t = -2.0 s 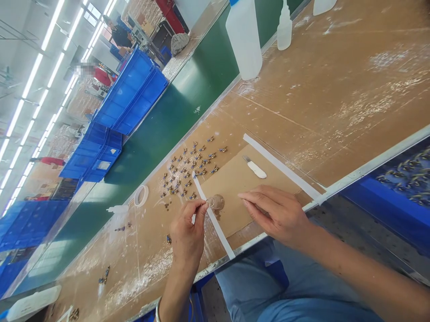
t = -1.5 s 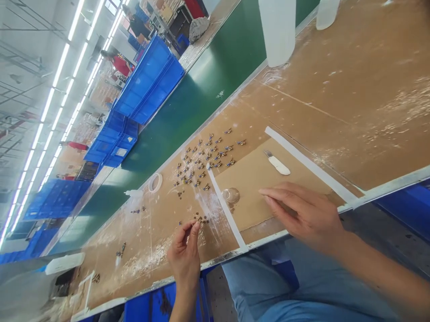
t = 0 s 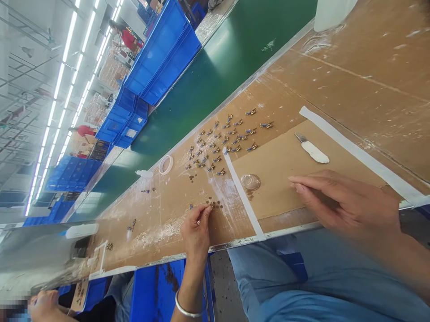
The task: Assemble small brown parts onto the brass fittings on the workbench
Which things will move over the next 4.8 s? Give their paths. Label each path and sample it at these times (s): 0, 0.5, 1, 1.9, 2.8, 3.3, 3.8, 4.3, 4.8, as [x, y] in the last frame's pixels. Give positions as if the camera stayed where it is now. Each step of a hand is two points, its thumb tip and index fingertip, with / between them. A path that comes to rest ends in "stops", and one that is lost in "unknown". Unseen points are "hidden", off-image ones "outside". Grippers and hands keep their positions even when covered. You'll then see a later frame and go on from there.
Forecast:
small brass fitting with dark blue stem: [211, 205] [212, 204] [209, 208] [243, 255] [184, 165] hidden hidden hidden hidden
left hand: [209, 208]/[211, 208] [210, 207]/[212, 207] [209, 210]/[208, 209] [240, 259]/[241, 259] [176, 162]/[177, 160] [189, 211]/[191, 210] [204, 206]/[209, 205] [204, 226]/[210, 220] [205, 227]/[209, 220]
right hand: [299, 185]/[290, 179] [301, 188]/[287, 179] [302, 188]/[291, 180] [257, 260]/[247, 257] [296, 197]/[288, 185] unknown

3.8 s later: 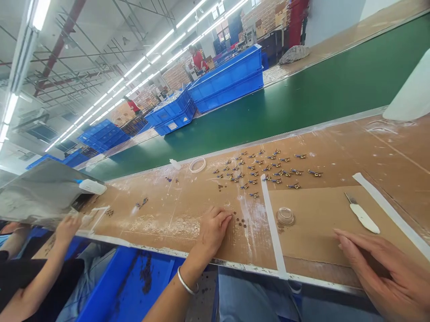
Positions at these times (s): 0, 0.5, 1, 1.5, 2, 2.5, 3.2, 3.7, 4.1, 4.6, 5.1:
left hand: [229, 215]/[233, 216] [225, 233]/[232, 230] [225, 234]/[230, 230] [226, 234]/[231, 228] [228, 232]/[232, 225] [231, 216]/[234, 212] [227, 220]/[233, 221] [227, 221]/[233, 220] [234, 223]/[241, 223] [234, 221]/[241, 220] [223, 216]/[227, 215]

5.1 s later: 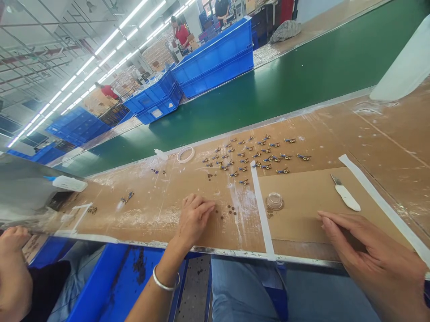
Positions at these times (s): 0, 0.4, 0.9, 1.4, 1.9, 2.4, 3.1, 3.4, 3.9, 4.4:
left hand: [212, 206]/[216, 205] [221, 212]/[226, 211] [225, 206]/[230, 205] [224, 210]/[230, 208] [225, 207]/[230, 205] [225, 208]/[229, 209] [220, 212]/[226, 212] [228, 215]/[232, 213] [230, 219]/[232, 221] [228, 228]/[232, 227]

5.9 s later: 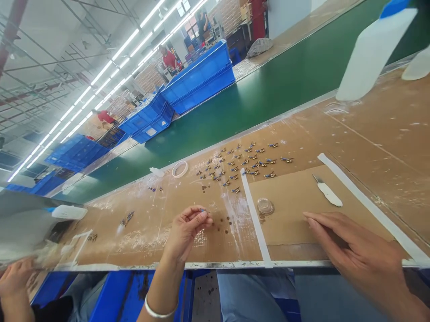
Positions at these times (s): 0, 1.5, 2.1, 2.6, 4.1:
small brass fitting with dark blue stem: [207, 213] [265, 198] [246, 201] [215, 228] [220, 226]
left hand: [206, 213]/[204, 210] [259, 197]/[260, 201] [242, 204]/[240, 204] [213, 231]/[211, 231] [216, 228]/[219, 230]
right hand: [312, 223]/[306, 217] [321, 217]/[312, 211] [321, 217]/[314, 210] [315, 221]/[309, 214] [312, 219]/[308, 213]

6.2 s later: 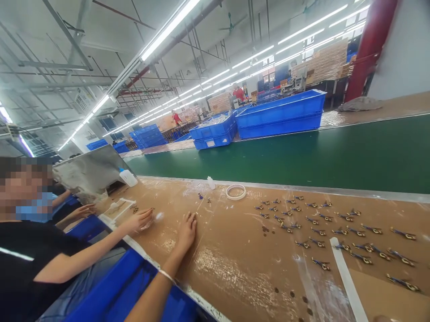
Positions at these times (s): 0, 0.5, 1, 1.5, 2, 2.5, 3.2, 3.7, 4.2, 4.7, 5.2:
small brass fitting with dark blue stem: hidden hidden hidden [332, 289] [386, 304] [411, 310] [417, 314] [306, 305] [304, 309] [305, 310] [310, 312]
small bunch of brass and blue fittings: [193, 224] [236, 243] stops
left hand: [194, 220]/[195, 214] [209, 223]/[209, 217] [197, 211]/[194, 210] [343, 290]/[319, 279] [399, 310]/[369, 292] [408, 311]/[399, 311] [413, 312]/[404, 313] [309, 307]/[296, 296] [306, 312]/[297, 307] [305, 310]/[299, 307] [309, 313]/[306, 313]

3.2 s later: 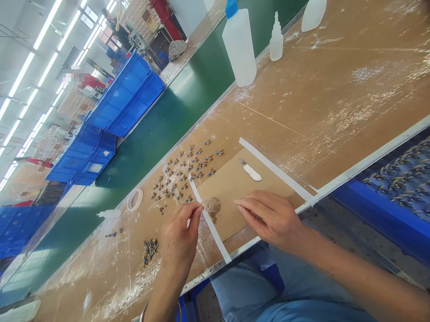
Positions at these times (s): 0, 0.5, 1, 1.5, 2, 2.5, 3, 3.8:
small brass fitting with dark blue stem: [203, 205] [185, 250] [188, 250] [189, 250] [190, 249] [180, 193] [194, 146] hidden
left hand: [198, 209]/[202, 209] [181, 253]/[182, 250] [185, 254]/[187, 252] [186, 253]/[189, 251] [187, 252]/[191, 251] [178, 196]/[179, 197] [193, 144]/[195, 145] unknown
right hand: [244, 207]/[236, 205] [243, 209]/[235, 208] [244, 210]/[234, 209] [244, 210]/[235, 208] [244, 210]/[236, 208] [242, 211]/[233, 210] [243, 212]/[230, 210] [215, 171]/[208, 143]

